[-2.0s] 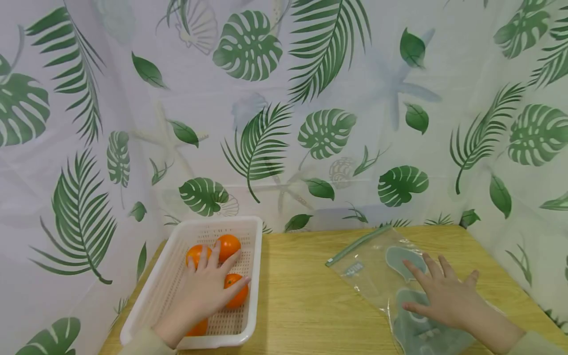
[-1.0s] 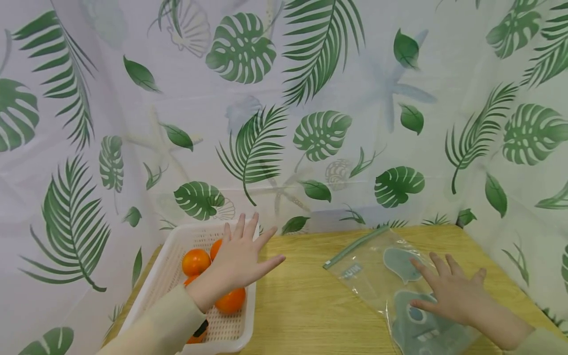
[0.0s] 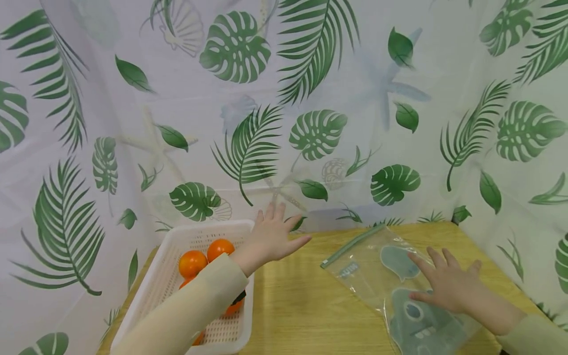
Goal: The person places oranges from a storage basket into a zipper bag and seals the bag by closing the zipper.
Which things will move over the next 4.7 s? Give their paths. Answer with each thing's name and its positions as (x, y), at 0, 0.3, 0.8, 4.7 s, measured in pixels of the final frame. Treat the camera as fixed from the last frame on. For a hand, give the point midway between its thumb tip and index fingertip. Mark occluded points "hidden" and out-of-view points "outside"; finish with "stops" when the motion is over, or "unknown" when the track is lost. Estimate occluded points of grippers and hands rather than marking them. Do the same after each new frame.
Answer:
left hand: (313, 221) (322, 218) (336, 224) (331, 266)

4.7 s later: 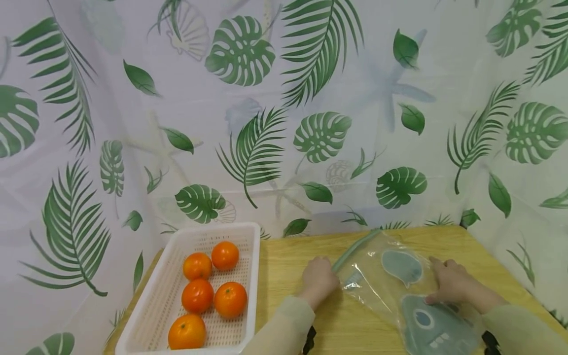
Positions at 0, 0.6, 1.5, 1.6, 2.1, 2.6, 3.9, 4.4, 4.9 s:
clear zipper bag with green print: (411, 294) (411, 293) (411, 291) (411, 290) (410, 290) (404, 289) (392, 299) (393, 301) (396, 303)
left hand: (336, 269) (338, 270) (344, 274) (346, 275) (352, 275) (353, 269) (349, 270) (353, 272) (355, 274)

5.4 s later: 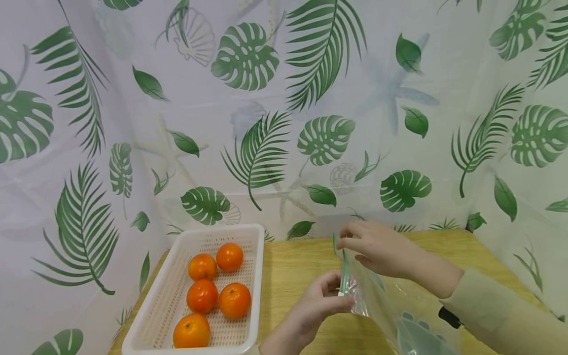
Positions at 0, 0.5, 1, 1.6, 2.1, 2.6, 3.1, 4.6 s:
clear zipper bag with green print: (399, 306) (400, 307) (402, 307) (398, 307) (398, 306) (391, 307) (391, 304) (379, 292)
left hand: (360, 279) (363, 283) (358, 276) (350, 258) (348, 260) (343, 256) (344, 254) (326, 256)
right hand: (351, 246) (350, 250) (353, 248) (354, 246) (355, 244) (357, 246) (358, 244) (379, 228)

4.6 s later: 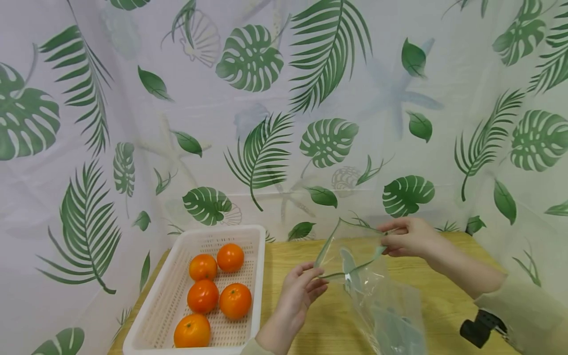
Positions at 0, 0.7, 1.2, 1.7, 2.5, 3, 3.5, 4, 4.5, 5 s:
clear zipper bag with green print: (380, 294) (380, 297) (379, 298) (376, 288) (380, 287) (376, 283) (374, 281) (372, 280) (374, 282) (378, 284)
left hand: (327, 257) (324, 260) (320, 260) (322, 254) (327, 257) (325, 246) (325, 241) (321, 239) (322, 242) (321, 246)
right hand: (380, 230) (396, 234) (402, 232) (400, 220) (397, 222) (394, 218) (392, 214) (389, 215) (385, 216) (381, 218)

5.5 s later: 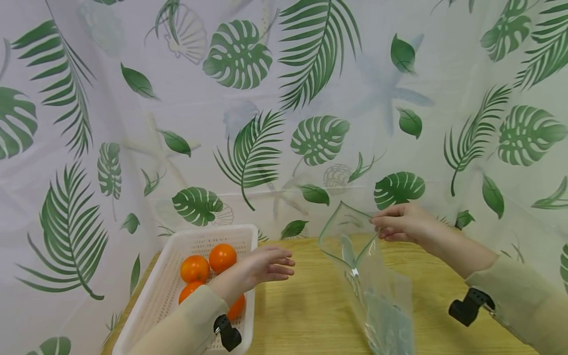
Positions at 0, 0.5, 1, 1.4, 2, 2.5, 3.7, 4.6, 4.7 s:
left hand: (299, 248) (280, 248) (263, 252) (252, 260) (242, 276) (241, 292) (244, 301) (238, 297) (238, 299)

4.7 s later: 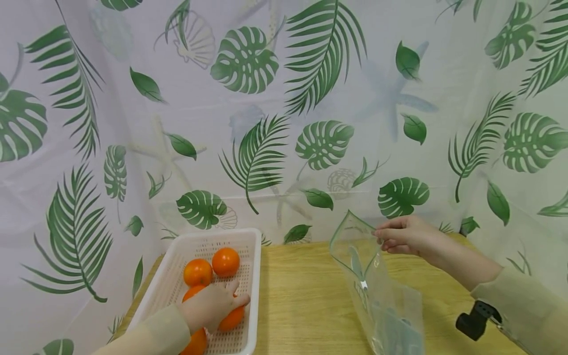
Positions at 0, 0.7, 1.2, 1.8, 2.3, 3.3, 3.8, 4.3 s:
orange: (230, 311) (226, 316) (227, 317) (225, 299) (226, 280) (239, 257) (250, 250) (263, 242)
left hand: (241, 303) (239, 310) (239, 308) (237, 292) (240, 276) (248, 253) (261, 247) (275, 239)

